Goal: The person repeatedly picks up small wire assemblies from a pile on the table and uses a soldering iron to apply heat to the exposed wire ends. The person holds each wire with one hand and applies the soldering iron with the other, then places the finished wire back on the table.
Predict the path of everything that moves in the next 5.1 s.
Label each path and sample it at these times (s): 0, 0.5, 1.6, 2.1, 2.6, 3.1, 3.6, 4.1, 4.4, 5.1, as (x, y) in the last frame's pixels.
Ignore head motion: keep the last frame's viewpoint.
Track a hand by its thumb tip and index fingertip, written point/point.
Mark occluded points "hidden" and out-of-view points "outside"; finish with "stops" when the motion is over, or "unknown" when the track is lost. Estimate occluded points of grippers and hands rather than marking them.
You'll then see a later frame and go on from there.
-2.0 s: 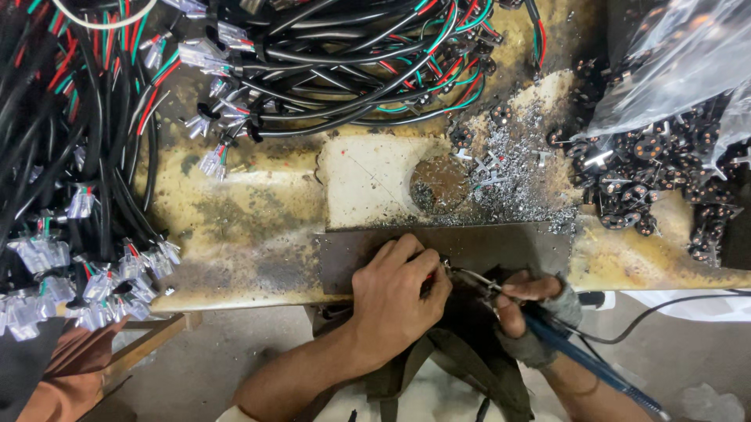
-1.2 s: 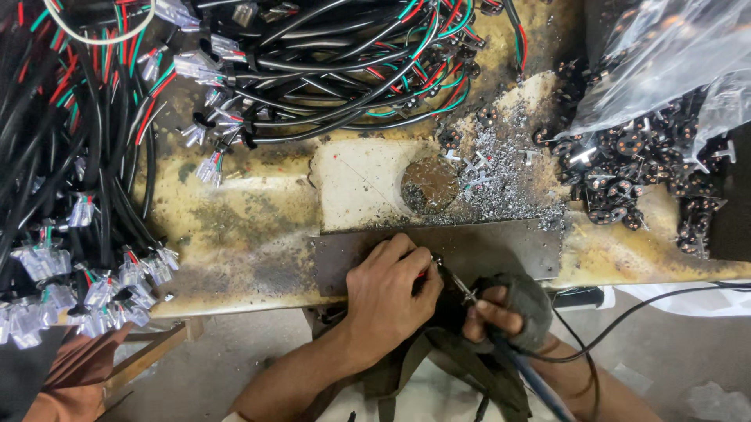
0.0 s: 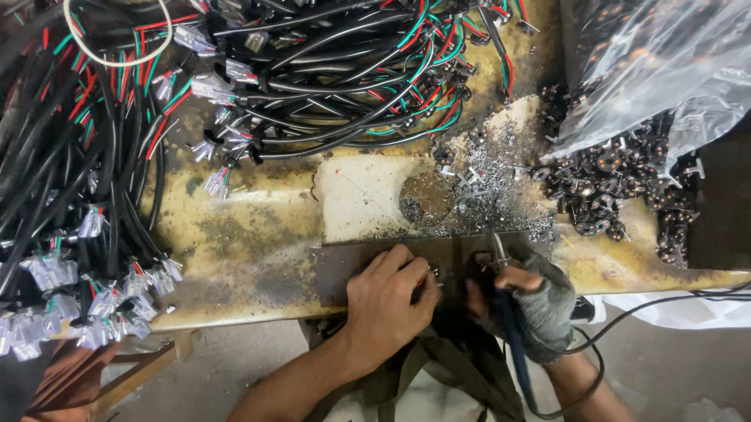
blue-handled soldering iron: (509, 319) (481, 343) (488, 299) (475, 304) (496, 301) (526, 292) (506, 299) (501, 301) (492, 300) (506, 299)
black cable with clear plug and colored wires: (419, 290) (417, 291) (383, 221) (355, 64) stops
black cable with clear plug and colored wires: hidden hidden hidden (52, 185) (419, 316) (412, 302) (413, 284) (398, 275) (392, 281) (396, 291)
small round black switch part: (481, 263) (491, 250) hidden hidden (440, 258) stops
left hand: (430, 279)/(420, 281) (428, 277)/(417, 277) (356, 237)/(348, 226) (53, 210)/(28, 210) (413, 329)/(410, 305) (405, 296)/(402, 294) (425, 287)/(416, 293) (421, 269)/(419, 264) (414, 266)/(410, 272) (431, 284)/(424, 274)
right hand: (482, 278)/(498, 274) (476, 308)/(461, 277) (435, 263)/(472, 248) (429, 266)/(457, 250) (449, 272)/(479, 259) (467, 276)/(502, 252) (449, 275)/(475, 259) (441, 280)/(440, 273) (436, 277)/(448, 265) (450, 272)/(470, 260)

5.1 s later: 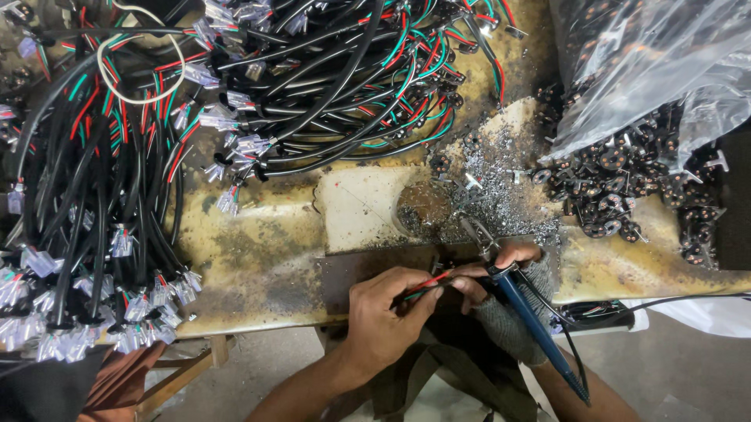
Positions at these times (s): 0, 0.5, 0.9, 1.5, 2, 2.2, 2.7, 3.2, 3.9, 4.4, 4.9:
blue-handled soldering iron: (520, 305) (518, 305) (514, 309) (489, 325) (492, 321) (490, 322) (512, 329) (519, 360) (542, 355) (505, 361) (536, 331)
black cable with clear plug and colored wires: (405, 298) (409, 282) (392, 266) (393, 298) (397, 291) (399, 292) (406, 294) (413, 289) stops
left hand: (437, 290)/(430, 281) (434, 271)/(426, 266) (417, 248)/(409, 246) (423, 286)/(417, 279) (423, 279)/(418, 273) (424, 281)/(419, 275) (430, 284)/(427, 278) (436, 280)/(426, 272) stops
right hand: (460, 278)/(481, 265) (455, 275)/(455, 270) (455, 283)/(459, 272) (462, 302)/(471, 286) (449, 295)/(477, 275) (454, 302)/(467, 282) (467, 304)/(499, 279) (494, 313)/(499, 312) (503, 311)/(511, 304) (483, 320)/(494, 323) (492, 297)/(510, 281)

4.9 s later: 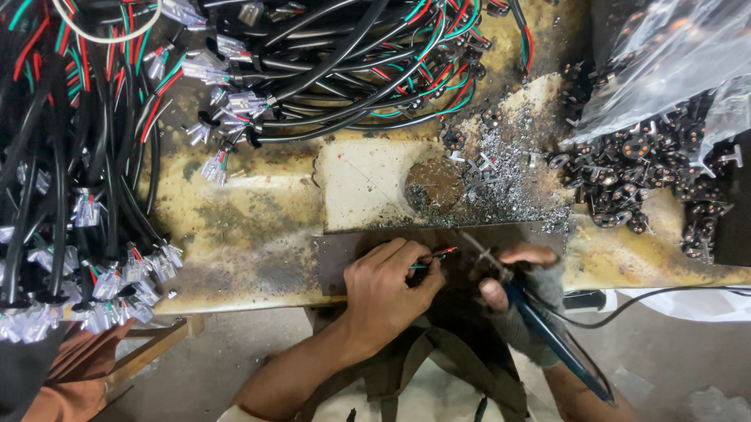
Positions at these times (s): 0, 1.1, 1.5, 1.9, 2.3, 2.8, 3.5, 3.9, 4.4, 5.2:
blue-handled soldering iron: (532, 316) (515, 299) (494, 302) (478, 313) (473, 315) (487, 325) (504, 350) (526, 350) (523, 351) (500, 349)
black cable with clear plug and colored wires: (414, 271) (417, 284) (395, 231) (394, 273) (400, 294) (399, 282) (407, 282) stops
small round black switch part: (441, 258) (429, 241) (425, 235) (425, 264) (422, 261) (423, 268) (427, 265) stops
left hand: (435, 263)/(425, 259) (440, 268)/(438, 259) (416, 217)/(406, 225) (416, 254)/(404, 263) (428, 276)/(426, 272) (418, 274)/(409, 274) (426, 276)/(413, 276) stops
right hand: (489, 281)/(509, 266) (450, 259)/(450, 258) (443, 266)/(447, 259) (444, 276)/(454, 272) (453, 271)/(442, 270) (446, 295)/(454, 278) (473, 314)/(483, 311) (489, 303)/(494, 295) (480, 310)/(492, 307) (466, 310)/(485, 309)

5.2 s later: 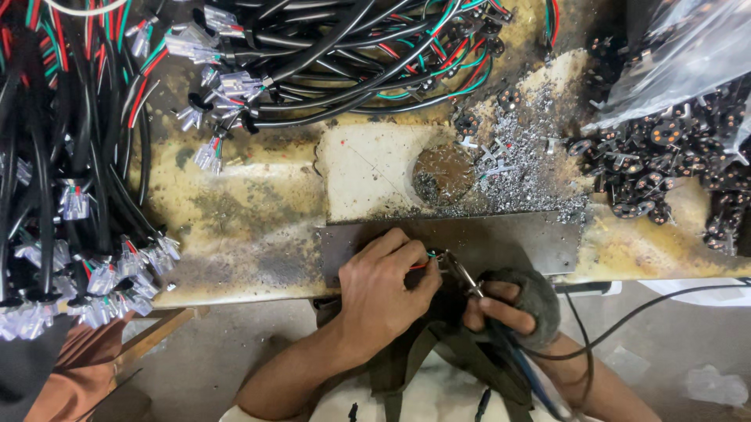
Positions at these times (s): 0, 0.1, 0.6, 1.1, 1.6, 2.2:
blue-handled soldering iron: (507, 340) (502, 326) (582, 218) (553, 278) (559, 288) (584, 244)
right hand: (472, 299)/(492, 299) (473, 296)/(500, 284) (582, 153)/(597, 155) (514, 226)/(537, 233) (543, 230)/(534, 215) (532, 235)/(553, 213)

